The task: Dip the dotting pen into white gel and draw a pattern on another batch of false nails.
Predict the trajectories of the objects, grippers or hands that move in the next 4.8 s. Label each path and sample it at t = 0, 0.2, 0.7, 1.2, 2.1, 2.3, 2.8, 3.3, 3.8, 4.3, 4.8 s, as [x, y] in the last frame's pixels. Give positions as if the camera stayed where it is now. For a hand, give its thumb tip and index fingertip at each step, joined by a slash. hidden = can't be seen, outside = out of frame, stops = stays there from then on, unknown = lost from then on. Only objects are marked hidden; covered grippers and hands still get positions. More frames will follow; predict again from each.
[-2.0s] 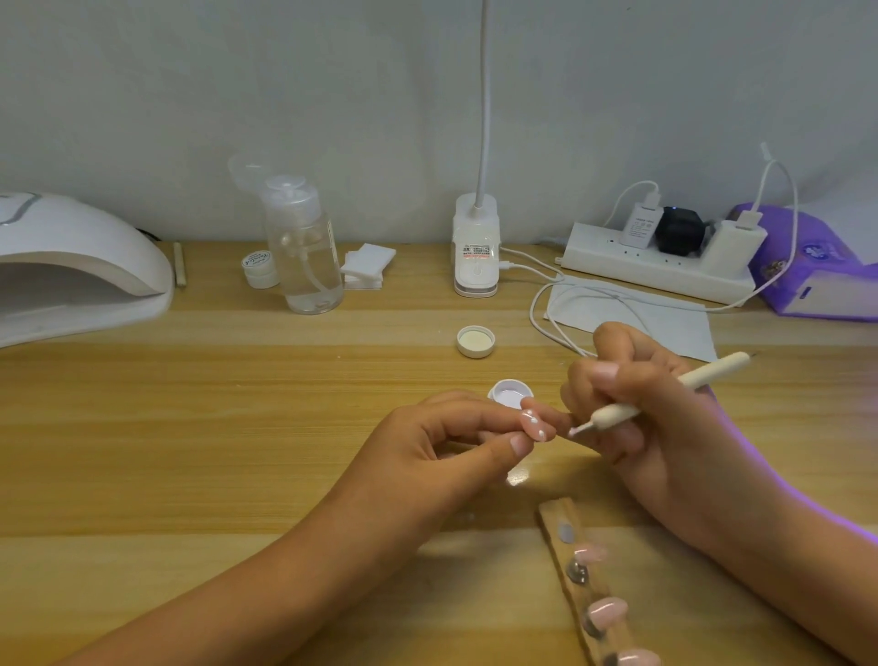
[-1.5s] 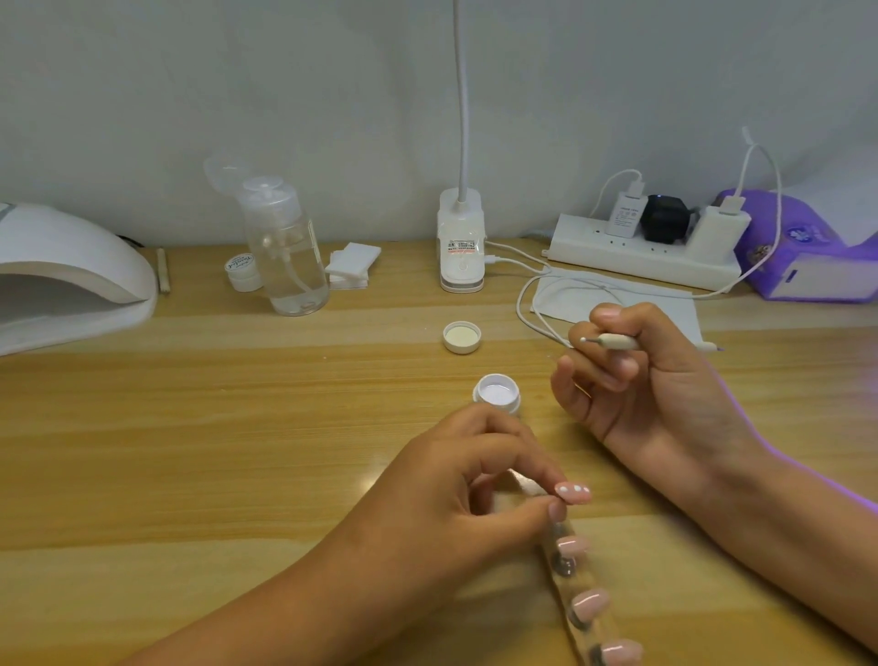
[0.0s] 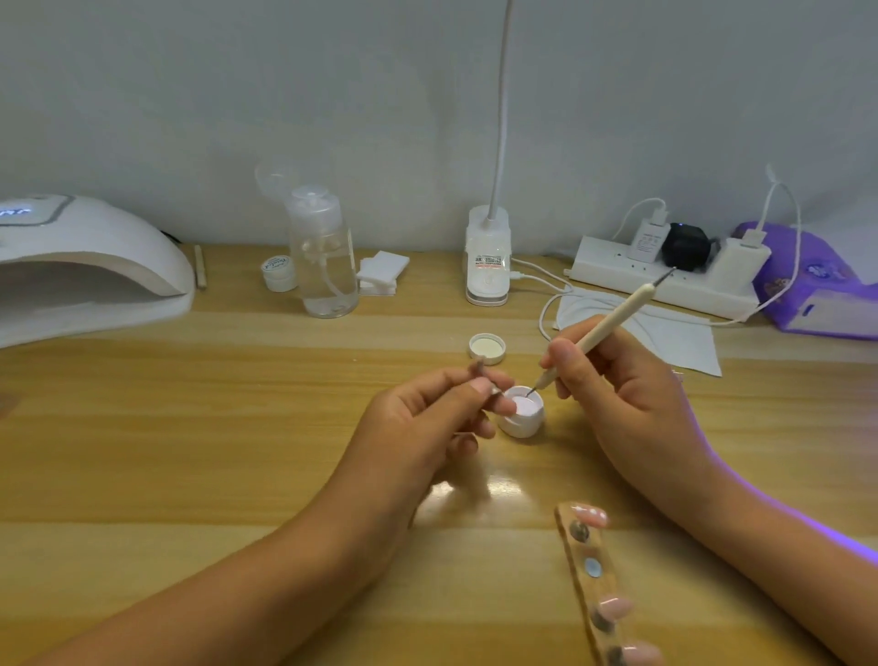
cream dotting pen: [598, 332] [588, 336] [605, 335] [706, 392] [680, 396] [677, 397] [671, 399] [671, 399] [678, 391] [670, 401] [671, 399]
pink false nail on metal holder: [479, 367] [493, 360] [491, 367] [531, 415] [547, 425] stops
left hand: [506, 392]/[529, 386] [513, 383]/[512, 368] [496, 391]/[522, 380] [541, 442]/[561, 427] [553, 450]/[573, 437] [554, 454]/[574, 441] stops
right hand: [557, 345]/[540, 359] [550, 351]/[534, 364] [556, 345]/[540, 352] [598, 362]/[632, 376] [583, 369]/[623, 399] [579, 372]/[622, 402] [574, 377]/[616, 405] [574, 374]/[616, 404] [576, 344]/[620, 393] [573, 381]/[616, 414] [579, 375]/[619, 409]

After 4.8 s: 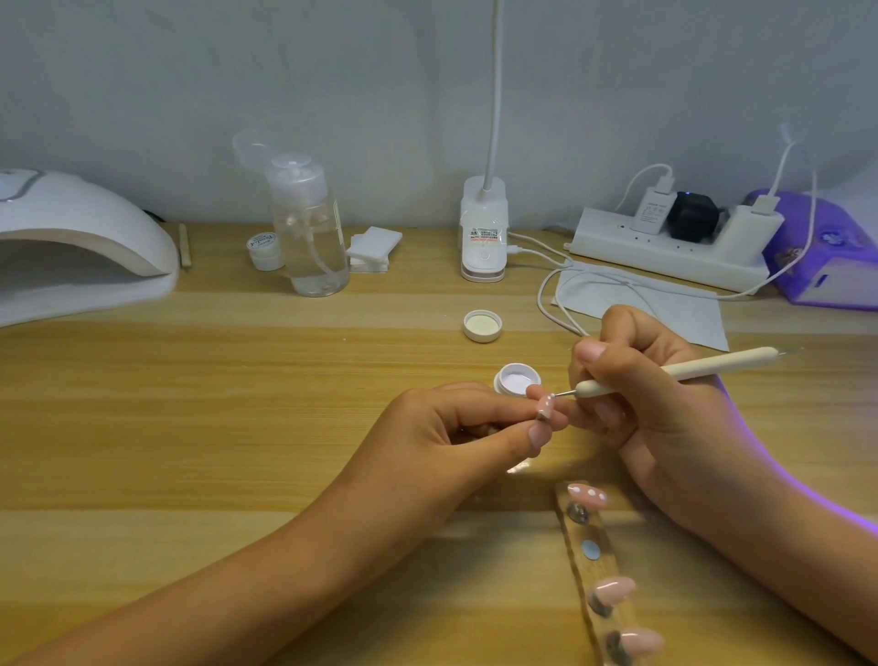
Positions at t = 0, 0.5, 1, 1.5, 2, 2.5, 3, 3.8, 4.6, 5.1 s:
cream dotting pen: [676, 372] [672, 375] [683, 368] [674, 374] [669, 378] [670, 376] [668, 377] [675, 388] [696, 346] [690, 347]
pink false nail on metal holder: [545, 406] [544, 408] [544, 407] [543, 407] [542, 408] [543, 408] [542, 406] [540, 407] [561, 439] [596, 509]
left hand: [551, 436]/[574, 420] [550, 439]/[573, 419] [550, 433]/[572, 419] [548, 432]/[567, 425] [551, 435]/[570, 427] [550, 436]/[566, 423] [558, 433]/[568, 424] [548, 436]/[569, 425] [576, 459]/[566, 448] [584, 496]/[572, 490]
right hand: [577, 349]/[620, 384] [567, 356]/[617, 390] [579, 342]/[627, 376] [573, 353]/[620, 388] [568, 359]/[611, 392] [569, 354]/[616, 388] [561, 361]/[619, 389] [583, 374]/[621, 405] [612, 300]/[642, 339] [602, 301]/[639, 339]

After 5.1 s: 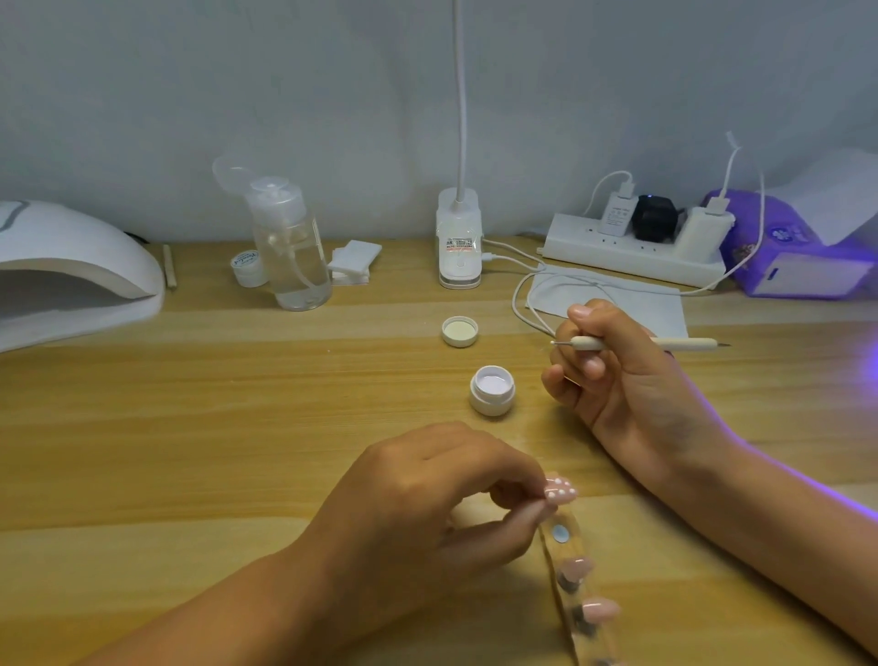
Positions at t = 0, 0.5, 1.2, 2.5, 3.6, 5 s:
cream dotting pen: [642, 343] [642, 344] [642, 345] [533, 310] [643, 355] [631, 366]
pink false nail on metal holder: [558, 494] [582, 513] [571, 517] stops
pink false nail on metal holder: [576, 570] [576, 570] [580, 569] [451, 349] [513, 409] [521, 411]
left hand: [547, 483]/[537, 479] [569, 499]/[537, 513] [583, 555]/[571, 556] [459, 371]/[476, 360] [522, 427]/[541, 415] [523, 432]/[532, 426]
right hand: [563, 304]/[596, 339] [560, 309]/[589, 342] [575, 290]/[576, 324] [504, 338]/[493, 339] [552, 329]/[590, 354] [535, 357]/[591, 374]

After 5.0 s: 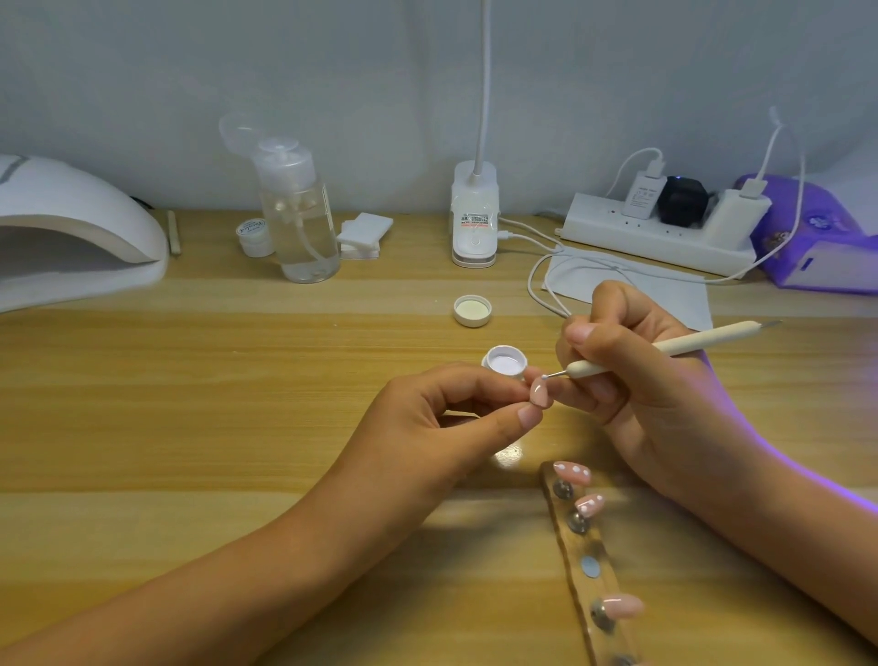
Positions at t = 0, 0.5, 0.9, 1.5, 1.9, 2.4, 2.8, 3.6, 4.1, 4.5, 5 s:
cream dotting pen: [664, 349] [665, 348] [668, 343] [651, 290] [565, 298] [618, 273] [680, 343] [667, 353] stops
pink false nail on metal holder: [540, 393] [540, 392] [539, 391] [550, 406] [552, 409] [548, 406] [541, 392] [535, 388] stops
left hand: [541, 416]/[551, 410] [541, 416]/[548, 408] [541, 418]/[548, 412] [548, 428]/[567, 409] [547, 425]/[575, 417] [550, 424]/[573, 413] [543, 418]/[558, 415] [542, 417]/[552, 413] [538, 415]/[547, 415] stops
right hand: [557, 336]/[618, 357] [566, 328]/[615, 357] [570, 313]/[621, 355] [585, 292]/[567, 284] [514, 326]/[507, 325] [555, 303]/[541, 298] [570, 321]/[620, 345] [560, 338]/[613, 365] [555, 343]/[608, 367] [555, 341]/[604, 366] [563, 335]/[611, 364]

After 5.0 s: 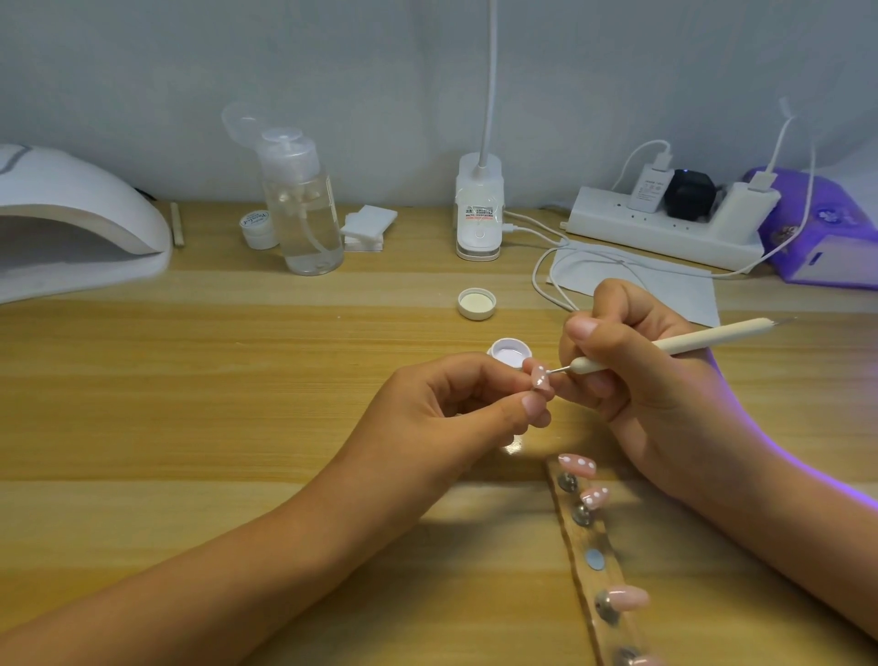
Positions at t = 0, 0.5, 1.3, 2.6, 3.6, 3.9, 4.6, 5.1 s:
cream dotting pen: [672, 345] [644, 292] [565, 297] [677, 334] [668, 343] stops
pink false nail on metal holder: [539, 378] [550, 391] [554, 402] [540, 374] stops
left hand: [545, 407]/[548, 410] [549, 415]/[561, 411] [557, 417]/[568, 425] [538, 396]/[561, 396] stops
right hand: [569, 327]/[618, 356] [579, 285]/[560, 274] [522, 330]/[517, 330] [581, 307]/[627, 343] [570, 328]/[619, 352] stops

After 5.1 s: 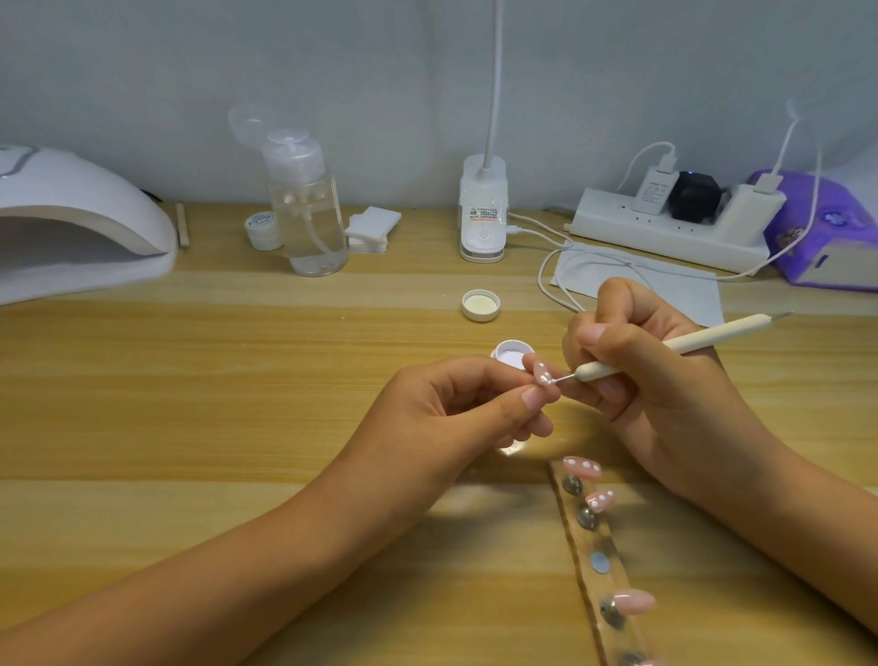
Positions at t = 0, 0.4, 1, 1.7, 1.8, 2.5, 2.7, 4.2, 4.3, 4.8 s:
cream dotting pen: [674, 346] [673, 345] [678, 336] [666, 342] [667, 341] [665, 338] [691, 322] hidden hidden hidden
pink false nail on metal holder: [543, 375] [543, 375] [543, 375] [545, 375] [545, 375] [551, 392] [517, 366] [611, 547] stops
left hand: [540, 397]/[559, 401] [543, 399]/[562, 402] [542, 398]/[562, 400] [544, 398]/[566, 401] [545, 397]/[565, 402] [549, 418]/[556, 406] [546, 384]/[517, 369] unknown
right hand: [574, 334]/[623, 356] [565, 334]/[619, 356] [578, 321]/[635, 347] [573, 325]/[620, 354] [573, 324]/[621, 355] [583, 305]/[609, 348] [611, 269]/[635, 320] unknown

